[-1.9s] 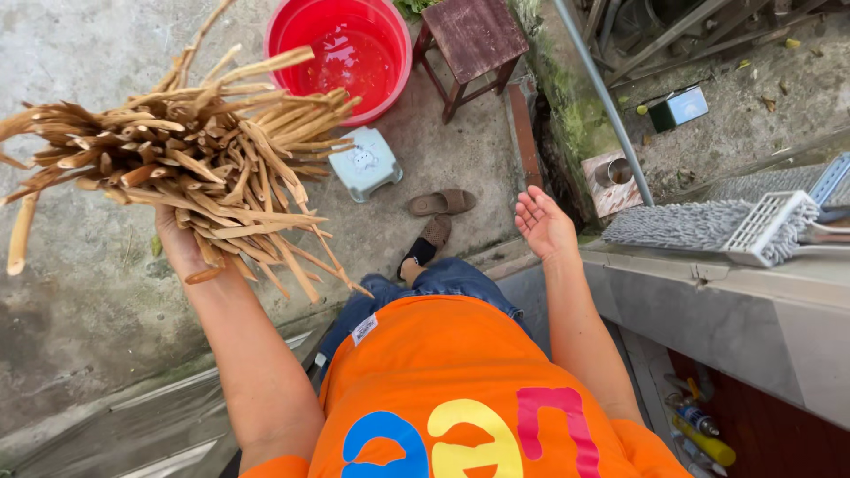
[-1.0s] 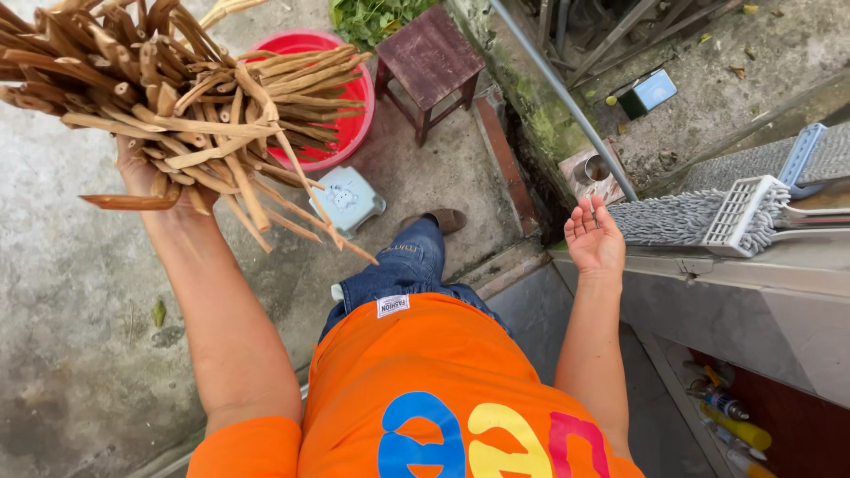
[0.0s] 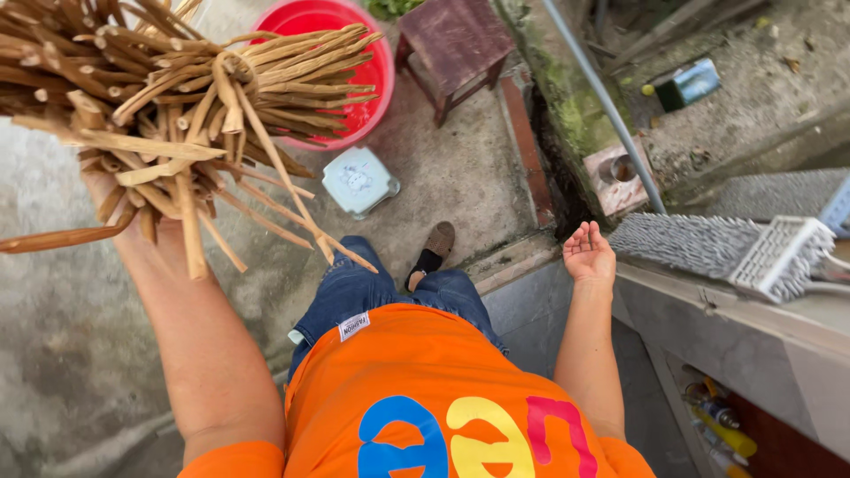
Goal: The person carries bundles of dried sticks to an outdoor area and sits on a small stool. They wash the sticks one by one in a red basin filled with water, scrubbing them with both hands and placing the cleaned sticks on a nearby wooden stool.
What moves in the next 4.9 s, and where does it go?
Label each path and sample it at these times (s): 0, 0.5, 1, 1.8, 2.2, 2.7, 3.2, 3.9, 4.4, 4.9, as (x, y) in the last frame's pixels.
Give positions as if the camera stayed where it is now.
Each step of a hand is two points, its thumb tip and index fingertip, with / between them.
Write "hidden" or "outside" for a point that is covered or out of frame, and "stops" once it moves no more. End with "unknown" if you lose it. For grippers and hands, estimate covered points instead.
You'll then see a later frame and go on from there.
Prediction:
tied bundle of dried sticks: (226, 106) (153, 161) (128, 177) outside outside outside stops
tied bundle of dried sticks: (93, 73) outside outside outside outside outside stops
small light blue plastic stool: (359, 181) (359, 181) (359, 181) (359, 181) (359, 181) (359, 181) (359, 181) (366, 201) (366, 203) (324, 247)
left hand: (82, 121)/(113, 106) outside outside outside outside (227, 44)/(253, 41) (304, 117)/(316, 119) (340, 115)/(350, 116) (352, 94)/(364, 98) (340, 82)/(351, 85)
right hand: (598, 215)/(593, 206) (442, 151)/(443, 146) (305, 134)/(307, 128) (286, 37)/(290, 34) (274, 67)/(283, 66) (274, 164)/(282, 161) (324, 192)/(327, 189) (369, 182)/(389, 193) (378, 170)/(383, 188) (350, 234)/(335, 255)

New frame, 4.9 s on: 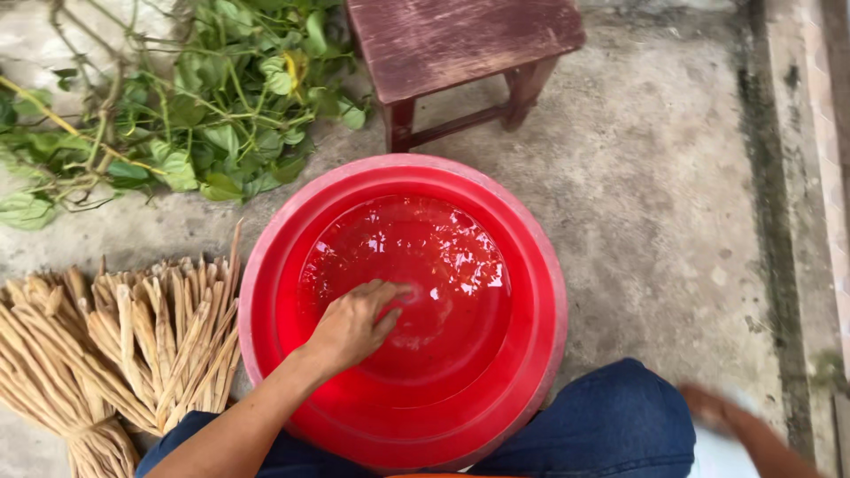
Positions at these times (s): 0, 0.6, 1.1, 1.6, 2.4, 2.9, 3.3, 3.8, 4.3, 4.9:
tied bundle of dried sticks: (166, 352) (166, 352) (166, 352) (166, 352) (166, 352) (166, 352) (182, 397) outside (160, 386) (408, 284)
small light blue plastic stool: (720, 445) hidden hidden (439, 473) stops
left hand: (396, 313)/(406, 291) (375, 290)/(387, 268) (367, 298)/(378, 277) (344, 345)/(350, 296) outside (130, 473)/(195, 406) outside/(157, 432) outside unknown
right hand: (647, 370)/(669, 405) (627, 443)/(624, 467) (610, 440)/(605, 454) (608, 379)/(600, 379) outside/(517, 430) (466, 363)/(454, 334) (478, 364)/(474, 336) (466, 372)/(454, 339) (443, 368)/(428, 341) (429, 361)/(466, 228)

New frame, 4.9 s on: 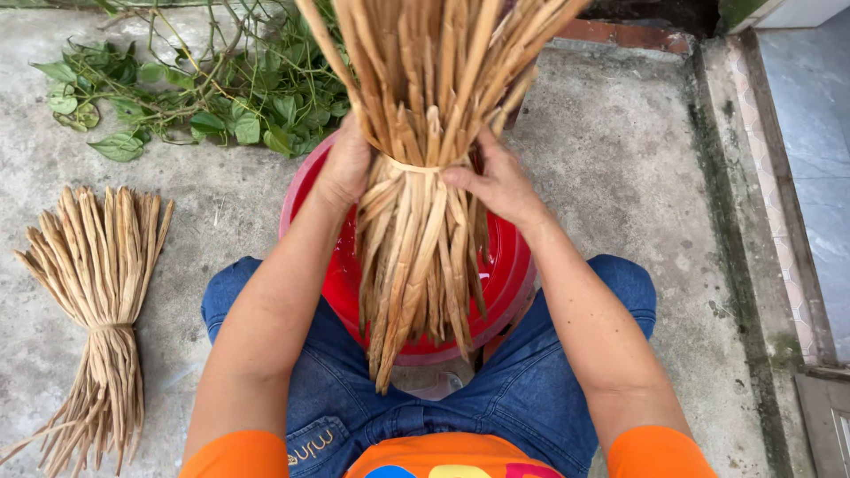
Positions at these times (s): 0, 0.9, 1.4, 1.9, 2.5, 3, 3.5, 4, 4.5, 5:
tied bundle of dried sticks: (422, 166) (349, 138) (199, 184) (174, 239) (154, 282) (240, 266) (249, 248) (244, 231) (258, 228) (255, 230)
left hand: (373, 81)/(405, 72) (302, 99)/(279, 67) outside/(32, 109) unknown
right hand: (437, 163)/(467, 102) (440, 152)/(445, 111) (336, 205)/(330, 143) (262, 147)/(263, 111) (315, 280)/(306, 275) (283, 285)/(276, 277) (272, 292)/(260, 282) (265, 294)/(258, 286) (263, 295)/(257, 288) (257, 291)/(250, 287)

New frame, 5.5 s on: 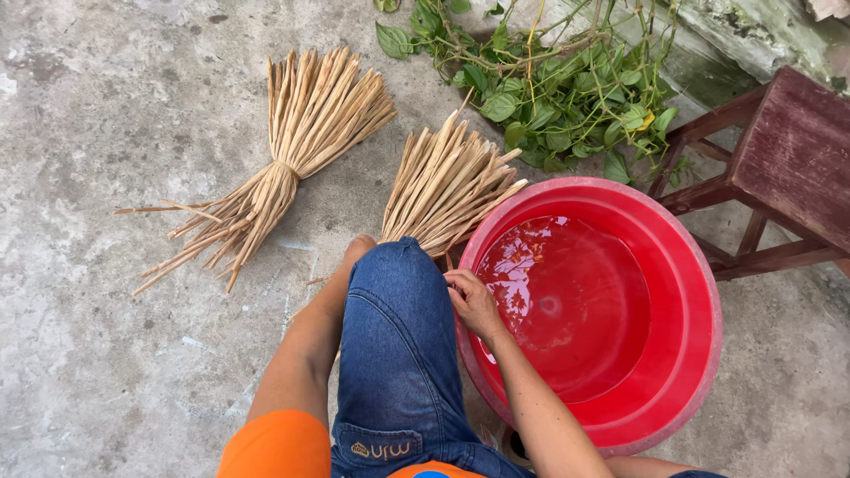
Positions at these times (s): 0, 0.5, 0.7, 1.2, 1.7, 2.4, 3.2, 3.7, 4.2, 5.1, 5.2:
small handful of dried sticks: hidden hidden hidden hidden hidden hidden hidden hidden hidden (478, 249) (514, 250)
left hand: (398, 238)/(380, 240) (398, 249)/(386, 245) (392, 243)/(382, 233) (398, 236)/(389, 234) (405, 243)/(397, 247) (403, 237)/(392, 241) (393, 220)/(392, 225) (337, 200)/(333, 190) (373, 244)/(369, 226) (499, 267)/(523, 258) (541, 294)/(554, 285)
right hand: (436, 278)/(430, 267) (436, 280)/(429, 268) (437, 281)/(430, 269) (435, 279)/(429, 269) (432, 276)/(426, 263) (430, 279)/(424, 267) (424, 287)/(420, 268) (432, 288)/(427, 279) (430, 297)/(425, 288) (517, 332)/(605, 281) (524, 329)/(574, 279)

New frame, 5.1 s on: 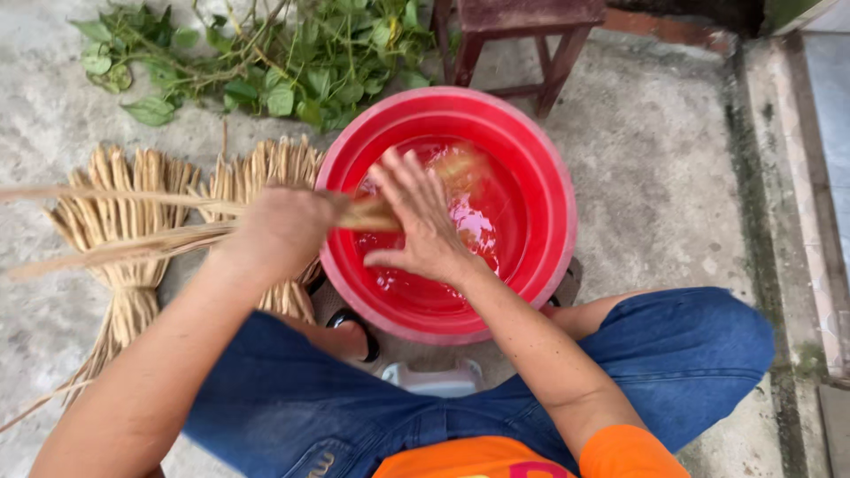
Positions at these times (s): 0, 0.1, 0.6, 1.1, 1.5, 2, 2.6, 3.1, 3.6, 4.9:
small handful of dried sticks: (286, 215) (319, 194) (471, 192) (440, 198) (437, 188) (438, 180) (449, 179) (451, 178) (452, 177) (457, 158)
left hand: (315, 216)/(334, 194) (370, 211)/(379, 197) (422, 211)/(397, 209) (419, 223)/(414, 240) (440, 184)/(453, 195) (449, 170)/(464, 180) (448, 174)/(470, 177) (457, 171)/(469, 178) (470, 191)/(480, 217) (459, 161)/(479, 152)
right hand: (360, 256)/(373, 163) (370, 249)/(375, 180) (460, 208)/(471, 208) (456, 206)/(453, 219) (441, 171)/(428, 188) (440, 164)/(434, 163) (450, 164)/(471, 146) (458, 159)/(475, 138) (443, 164)/(434, 160) (454, 150)/(463, 119)

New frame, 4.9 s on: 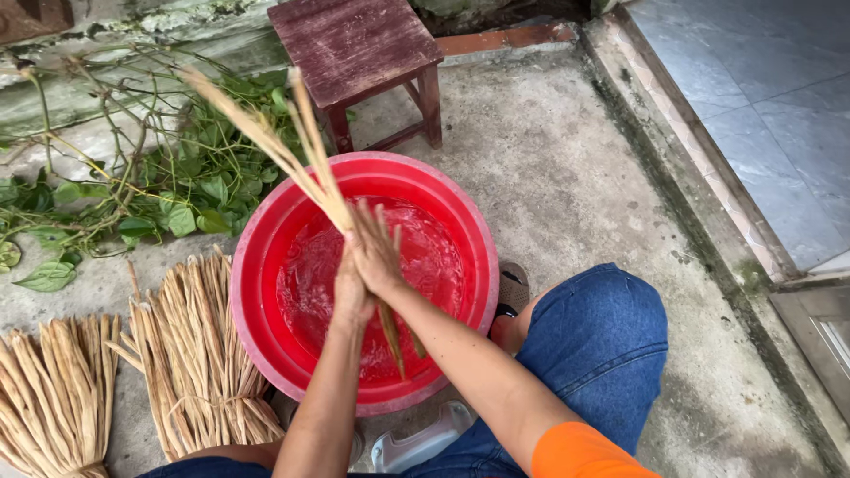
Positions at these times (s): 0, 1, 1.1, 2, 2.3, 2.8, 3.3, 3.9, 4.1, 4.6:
small handful of dried sticks: (345, 223) (365, 238) (369, 250) (394, 252) (350, 272) (383, 262) (275, 253) (276, 240) (335, 213) (278, 227)
left hand: (346, 226)/(367, 209) (333, 203)/(370, 197) (333, 205)/(364, 193) (381, 214)/(400, 228) (323, 205)/(347, 185) (347, 210)/(366, 190) (202, 198)/(249, 194) (294, 227)/(312, 197) (339, 217)/(362, 212) (271, 210)/(302, 215)
right hand: (335, 220)/(338, 186) (328, 191)/(342, 157) (332, 191)/(347, 155) (369, 154)/(358, 154) (305, 216)/(302, 190) (340, 184)/(335, 155) (278, 287)/(272, 267) (289, 238)/(293, 195) (336, 191)/(335, 165) (292, 247)/(293, 206)

